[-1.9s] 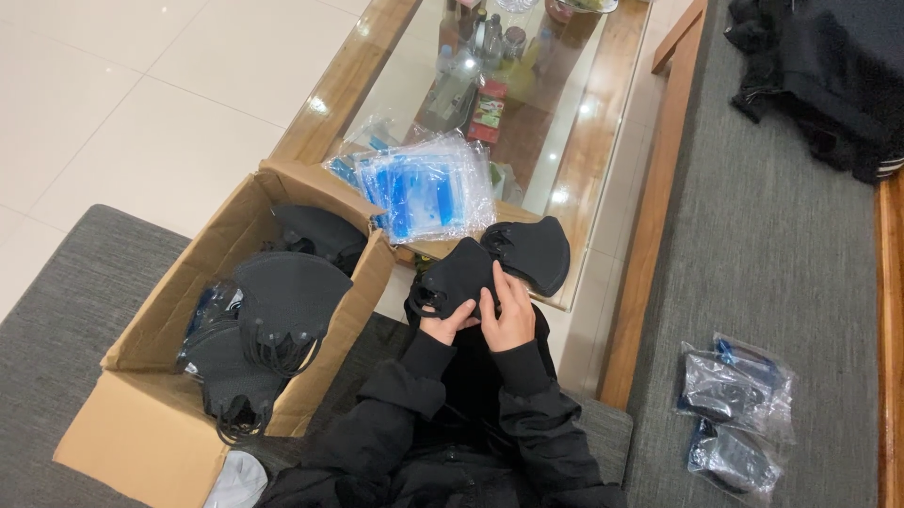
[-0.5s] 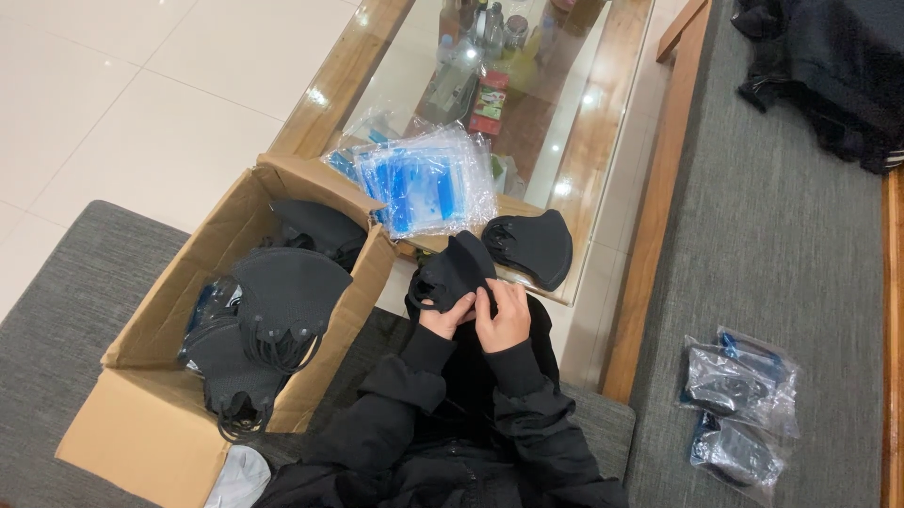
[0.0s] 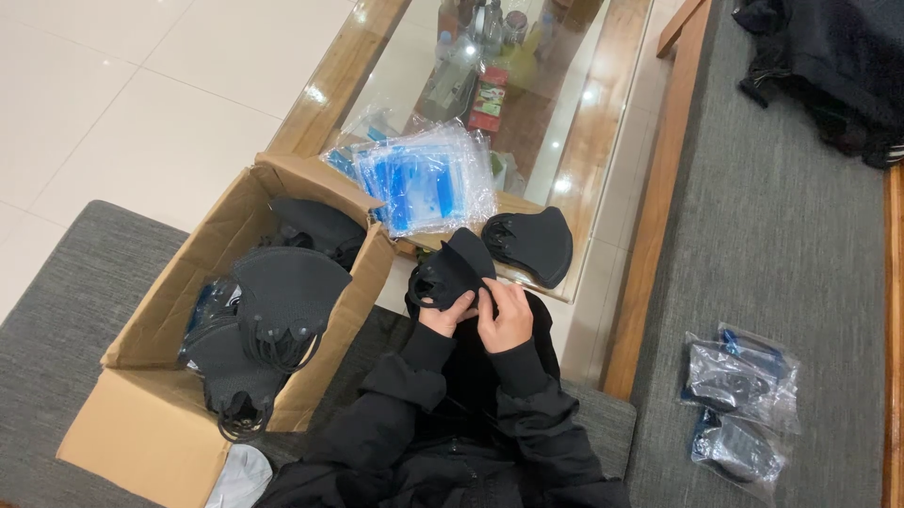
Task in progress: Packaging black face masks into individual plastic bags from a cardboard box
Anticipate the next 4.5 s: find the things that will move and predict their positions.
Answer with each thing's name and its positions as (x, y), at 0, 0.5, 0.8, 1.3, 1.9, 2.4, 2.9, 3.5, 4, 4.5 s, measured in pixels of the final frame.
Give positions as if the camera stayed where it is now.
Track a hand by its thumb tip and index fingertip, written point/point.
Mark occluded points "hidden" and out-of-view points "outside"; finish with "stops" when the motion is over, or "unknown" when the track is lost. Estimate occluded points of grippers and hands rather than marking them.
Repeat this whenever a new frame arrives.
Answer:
black face mask: hidden (517, 232) (534, 230) (535, 232) (532, 234) stops
left hand: (475, 291)/(465, 277) (472, 289)/(466, 281) (467, 295)/(469, 293) (465, 297)/(466, 295) (471, 289)/(471, 287) (473, 283)/(472, 279) stops
right hand: (483, 289)/(482, 280) (534, 258)/(536, 256) (540, 255)/(544, 251) (549, 257)/(563, 248) (551, 257)/(563, 243) (556, 257)/(568, 242) (492, 279)/(500, 255) (489, 284)/(496, 259) (490, 284)/(499, 255) (492, 268)/(496, 244)

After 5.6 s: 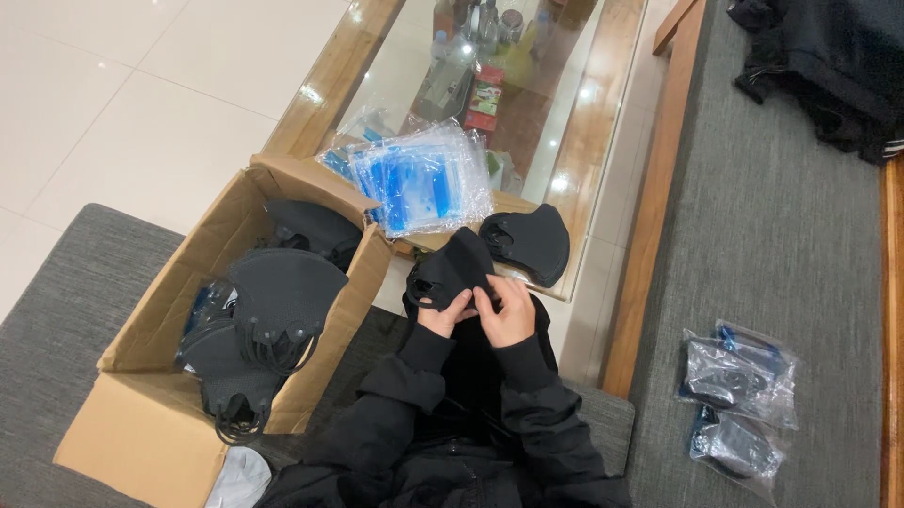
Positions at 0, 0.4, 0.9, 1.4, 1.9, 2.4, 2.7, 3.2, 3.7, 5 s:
right hand: (476, 289)/(483, 281) (483, 287)/(484, 282) (486, 284)/(481, 278) (538, 252)/(539, 251) (548, 258)/(561, 246) (548, 257)/(569, 238) (539, 252)/(550, 235) (533, 248)/(543, 230) (542, 249)/(552, 235) (473, 287)/(478, 282)

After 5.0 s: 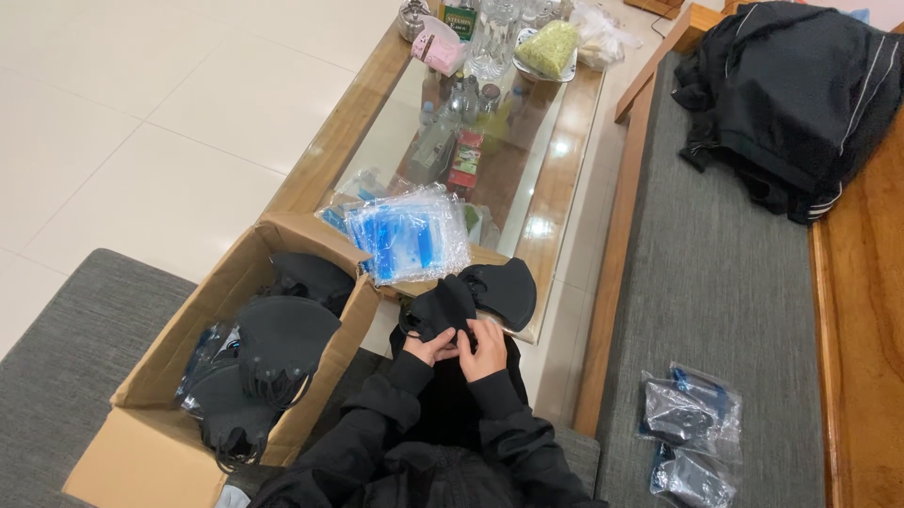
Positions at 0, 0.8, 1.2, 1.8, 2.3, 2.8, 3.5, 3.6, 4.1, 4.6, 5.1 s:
left hand: (460, 330)/(454, 326) (461, 328)/(455, 323) (452, 323)/(444, 325) (452, 325)/(445, 328) (449, 327)/(442, 329) (451, 327)/(438, 321) (455, 327)/(441, 325) (453, 324)/(440, 322) (449, 313)/(436, 314) (447, 311)/(431, 313) (462, 331)/(453, 323)
right hand: (459, 331)/(463, 327) (468, 326)/(462, 321) (498, 307)/(499, 306) (517, 310)/(531, 298) (516, 310)/(529, 291) (515, 310)/(528, 292) (483, 316)/(482, 303) (477, 317)/(478, 302) (465, 327)/(473, 297) (458, 329)/(460, 321) (467, 326)/(465, 322)

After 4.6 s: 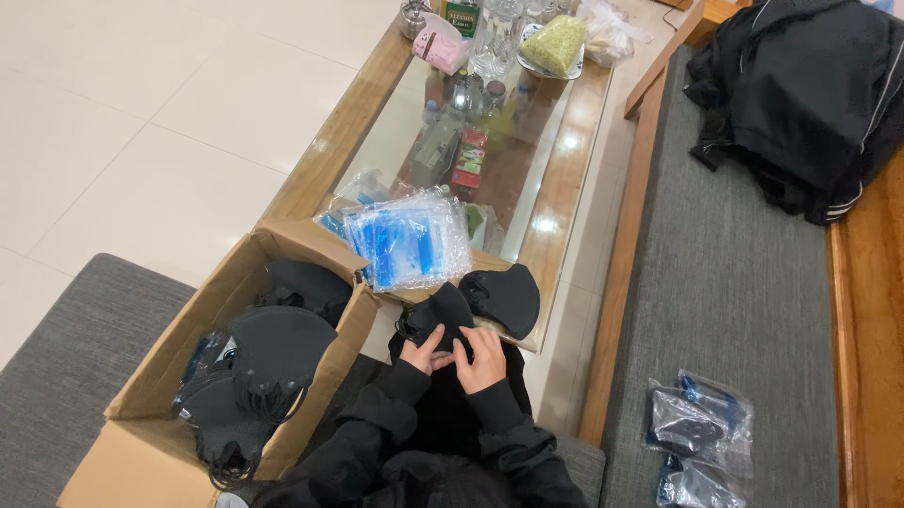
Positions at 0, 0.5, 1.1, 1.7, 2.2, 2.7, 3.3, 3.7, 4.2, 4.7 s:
left hand: (446, 319)/(430, 320) (461, 340)/(452, 331) (459, 346)/(446, 330) (451, 335)/(450, 346) (452, 339)/(433, 337) (446, 335)/(427, 338) (453, 343)/(448, 337) (454, 336)/(445, 325) stops
right hand: (456, 338)/(458, 330) (465, 335)/(464, 330) (484, 327)/(483, 315) (518, 315)/(527, 308) (518, 315)/(530, 299) (518, 316)/(529, 300) (518, 315)/(530, 297) (458, 332)/(466, 304) (467, 332)/(471, 305) (457, 338)/(459, 332)

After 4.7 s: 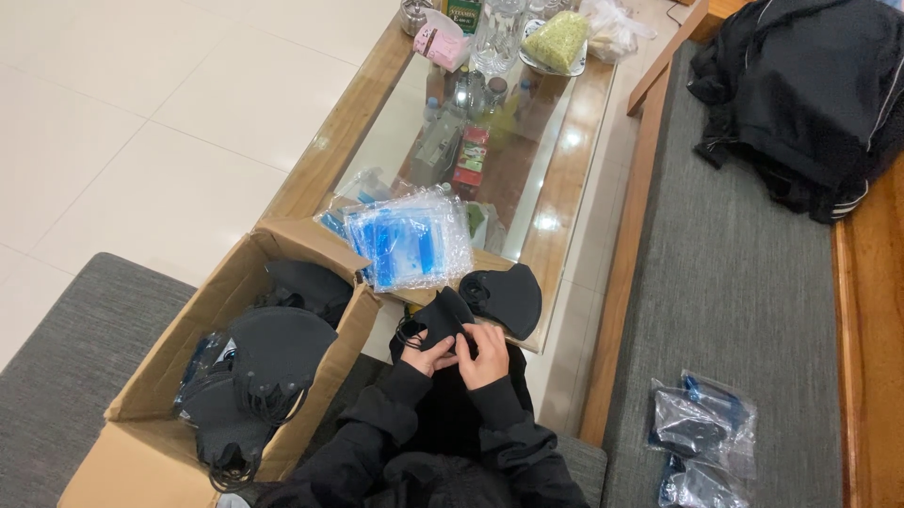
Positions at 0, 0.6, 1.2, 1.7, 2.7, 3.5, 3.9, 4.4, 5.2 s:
right hand: (458, 335)/(461, 329) (456, 338)/(457, 331) (459, 337)/(457, 332) (460, 337)/(457, 331) (468, 331)/(461, 326) (527, 308)/(532, 303) (530, 307)/(537, 296) (530, 309)/(538, 291) (510, 313)/(511, 301)

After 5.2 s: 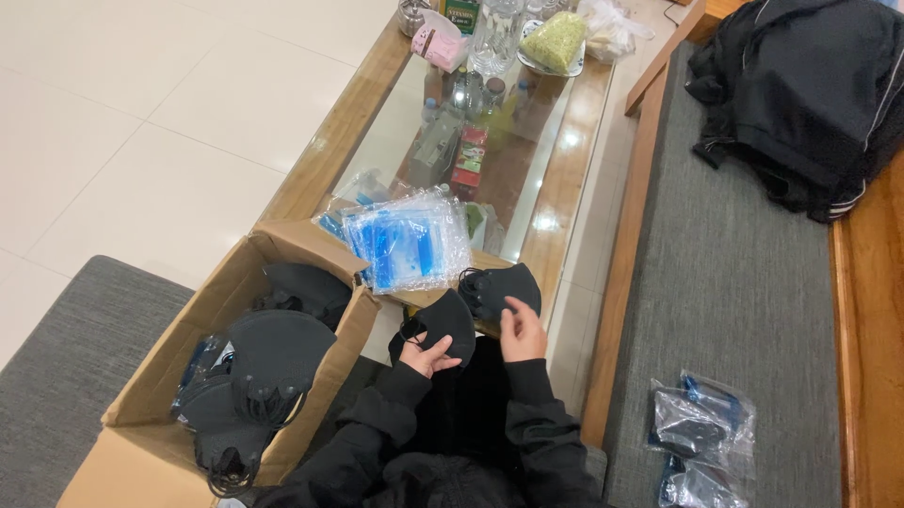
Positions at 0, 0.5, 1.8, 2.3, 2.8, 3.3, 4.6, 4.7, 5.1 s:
bunch of black face masks: (445, 325) (448, 325) (437, 322) (436, 323) (488, 286) (502, 295) stops
left hand: (449, 336)/(444, 336) (455, 335)/(449, 332) (454, 331)/(448, 330) (451, 330)/(446, 328) (451, 334)/(452, 327) (451, 337)/(452, 328) (418, 319)/(432, 325) (425, 329)/(432, 333) (418, 351)/(428, 350)
right hand: (505, 311)/(506, 299) (481, 316)/(478, 307) (462, 330)/(461, 318) (461, 334)/(460, 326) (502, 299)/(510, 292) (524, 302)/(533, 290) (522, 304)/(543, 290) stops

